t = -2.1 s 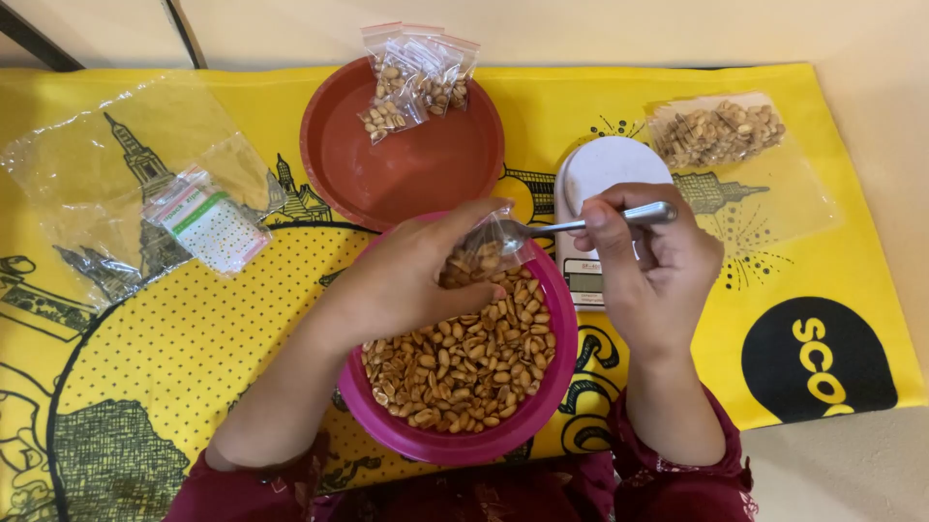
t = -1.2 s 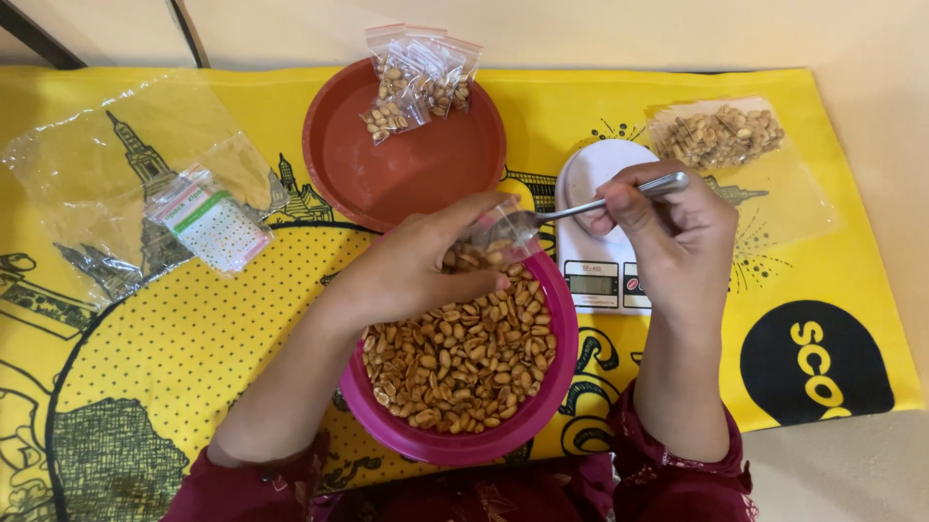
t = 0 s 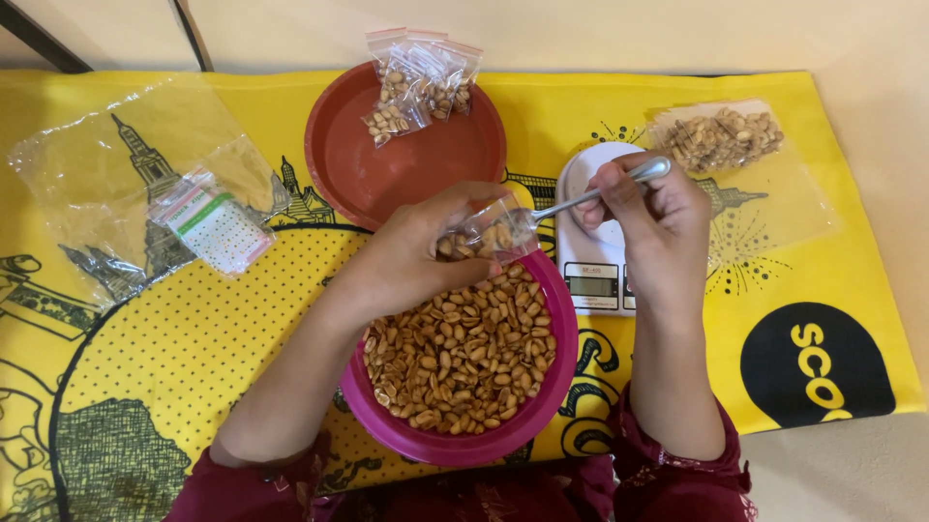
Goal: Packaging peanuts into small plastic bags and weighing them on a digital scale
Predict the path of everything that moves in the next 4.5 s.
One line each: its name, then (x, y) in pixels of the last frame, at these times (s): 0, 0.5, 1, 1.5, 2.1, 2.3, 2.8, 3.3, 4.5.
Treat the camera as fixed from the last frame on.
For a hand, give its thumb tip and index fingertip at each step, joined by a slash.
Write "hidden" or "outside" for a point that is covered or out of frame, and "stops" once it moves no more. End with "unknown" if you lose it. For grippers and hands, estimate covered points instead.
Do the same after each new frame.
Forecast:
metal spoon: (581, 199) (594, 187) (552, 236) (514, 291) stops
small clear zip bag of peanuts: (486, 233) (483, 231) (436, 171) (437, 170) (468, 252) (473, 251) (636, 182) (617, 207) (617, 207)
left hand: (500, 268)/(513, 184) (493, 261)/(513, 195) (477, 202)/(467, 162) (478, 193)/(466, 182) (504, 286)/(496, 267) (503, 286)/(506, 254) (472, 222)/(478, 179) (448, 174)/(437, 110) (314, 173)/(303, 144)
right hand: (612, 165)/(600, 185) (640, 144)/(623, 167) (562, 217)/(564, 206) (544, 272)/(548, 275) (495, 256)/(498, 239) (499, 257)/(500, 243) (656, 180)/(652, 182) (675, 190)/(675, 193) (703, 199)/(696, 188)

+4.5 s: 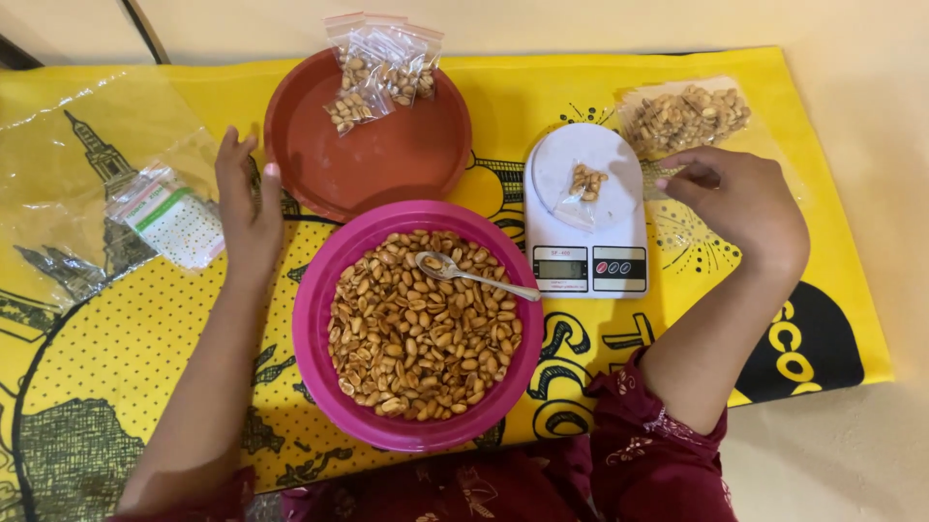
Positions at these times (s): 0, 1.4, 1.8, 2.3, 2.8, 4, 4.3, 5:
small clear zip bag of peanuts: (584, 191) (584, 191) (584, 191) (584, 191) (584, 191) (584, 191) (584, 191) (562, 202)
left hand: (270, 166)/(259, 136) (314, 183)/(266, 143) (314, 183)/(265, 143) (313, 184)/(265, 143) (313, 184)/(265, 142) (315, 181)/(262, 142) (315, 180)/(259, 138) (273, 163)/(261, 132)
right hand: (665, 180)/(659, 169) (655, 187)/(652, 168) (650, 187)/(648, 169) (648, 186)/(648, 168) (639, 186)/(637, 166) (642, 187)/(644, 167) (602, 240)/(621, 217) (597, 188)/(600, 194)

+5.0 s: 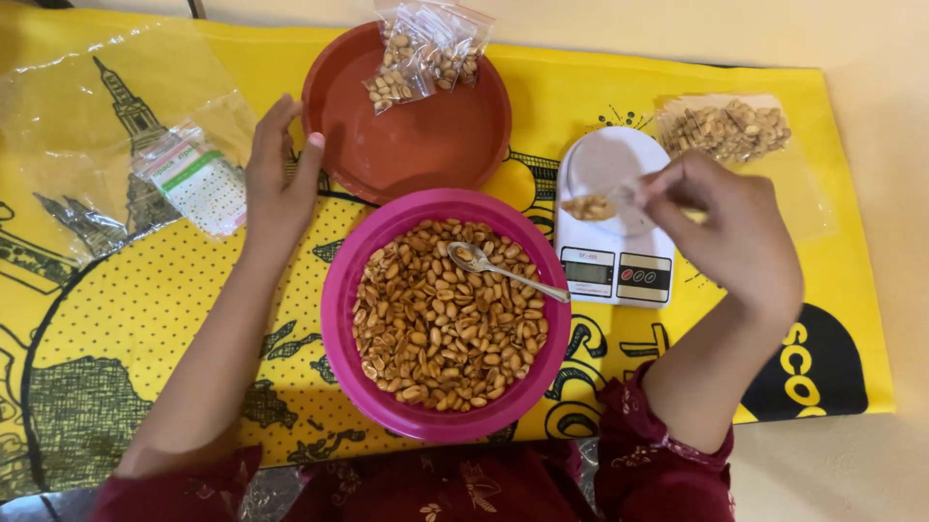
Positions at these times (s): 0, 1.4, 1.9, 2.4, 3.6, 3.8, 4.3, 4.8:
metal spoon: (508, 273) (508, 273) (508, 273) (508, 273) (515, 252) (518, 229) (509, 216) (486, 235)
small clear zip bag of peanuts: (605, 206) (532, 221) (527, 233) (526, 229) (435, 189) (447, 190) (455, 205) (446, 208)
left hand: (316, 136)/(305, 102) (526, 257)/(532, 236) (522, 260)/(525, 236) (523, 259)/(523, 245) (405, 137)/(460, 145) (429, 154)/(470, 155) (446, 184)/(447, 179) (446, 186)/(432, 181)
right hand: (646, 195)/(648, 202) (527, 265)/(528, 207) (526, 256)/(534, 231) (540, 239)/(535, 212) (533, 252)/(516, 245) (522, 222)/(521, 210) (515, 192)/(506, 206) (481, 220)/(488, 231)

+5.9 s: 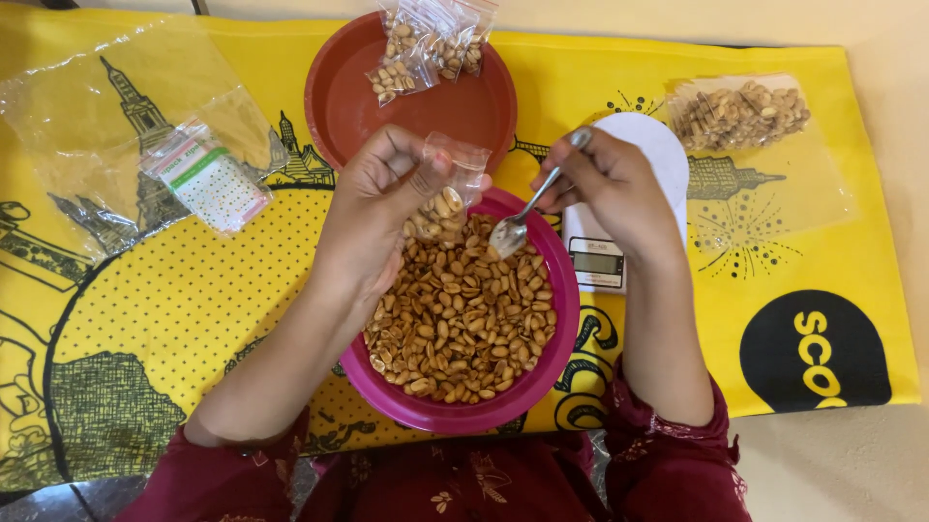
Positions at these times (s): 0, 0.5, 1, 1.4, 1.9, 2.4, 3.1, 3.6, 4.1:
metal spoon: (541, 191) (614, 178) (640, 158) (622, 165) (597, 206) (687, 181) (523, 256) stops
small clear zip bag of peanuts: (446, 190) (456, 198) (493, 228) (490, 233) (492, 243) (479, 219) (473, 214) (526, 238) (650, 154)
left hand: (448, 161)/(431, 164) (459, 174)/(448, 168) (496, 207)/(487, 207) (499, 214)/(491, 210) (501, 210)/(505, 208) (478, 217)/(487, 178) (474, 189)/(486, 183) (494, 234)/(501, 197) (404, 166)/(409, 147)
right hand: (556, 146)/(546, 169) (658, 121)/(645, 133) (706, 113)/(688, 126) (679, 126)/(663, 132) (638, 199)/(625, 186) (752, 141)/(759, 138) (553, 215)/(533, 199) (572, 224)/(556, 197) (664, 175)/(657, 166)

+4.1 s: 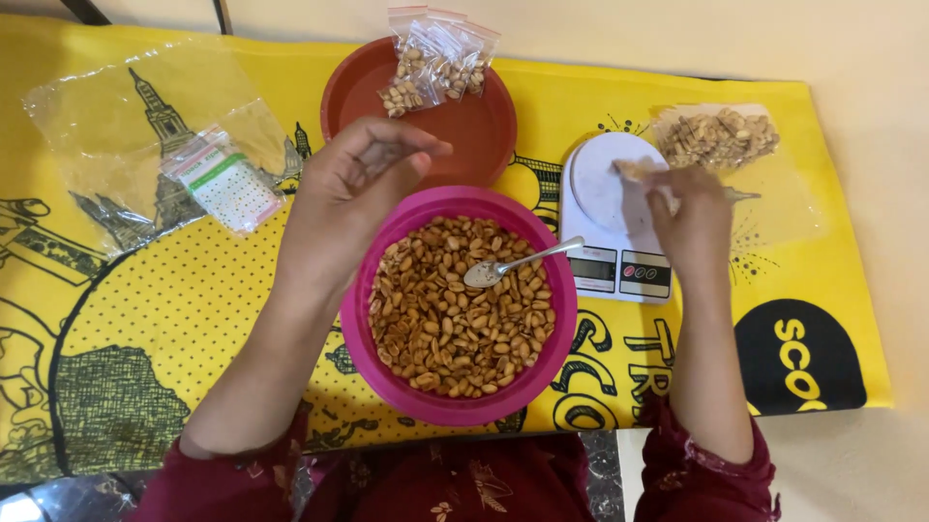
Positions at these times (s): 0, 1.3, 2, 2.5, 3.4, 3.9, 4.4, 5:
small clear zip bag of peanuts: (637, 173) (629, 190) stops
left hand: (427, 162)/(433, 146) (356, 179)/(371, 186) (338, 174)/(357, 182) stops
right hand: (651, 190)/(644, 182) (704, 214)/(702, 203) (722, 213)/(721, 203) (719, 212)/(719, 201) (649, 231)/(653, 206) (624, 224)/(633, 204) (647, 226)/(644, 207) (648, 217)/(646, 207)

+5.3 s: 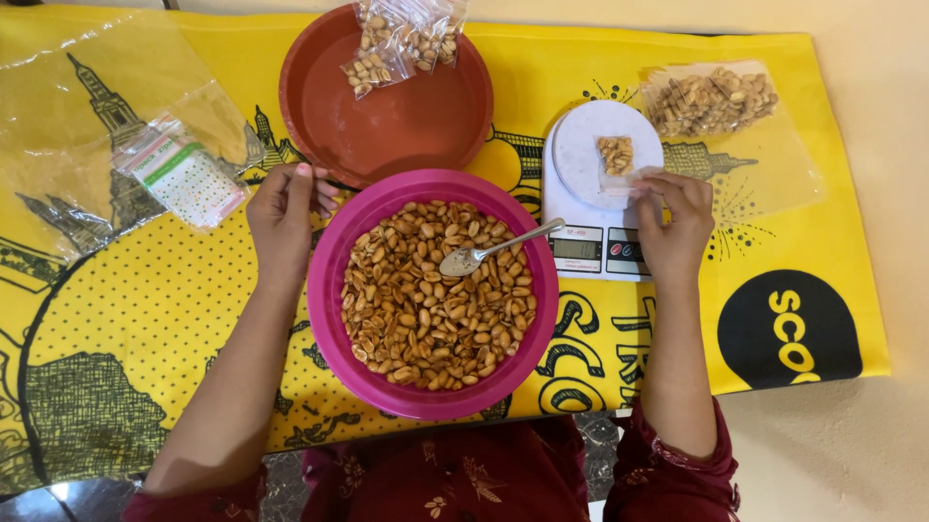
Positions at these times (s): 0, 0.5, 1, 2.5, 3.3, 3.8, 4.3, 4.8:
small clear zip bag of peanuts: (617, 164) (631, 161) (646, 177) (451, 311) (470, 319) (475, 321) (477, 321) (469, 320)
left hand: (301, 167)/(321, 175) (301, 167)/(323, 173) (286, 167)/(308, 171) (446, 315)/(454, 319) (446, 326)/(455, 325) (448, 331)/(455, 322) (443, 331)/(456, 330) (440, 322)/(450, 320)
right hand: (642, 191)/(637, 183) (663, 180)/(656, 176) (691, 180)/(710, 179) (462, 309)/(482, 243) (466, 320)/(487, 254) (462, 321)/(482, 256) (461, 322)/(480, 271) (458, 315)/(477, 251)

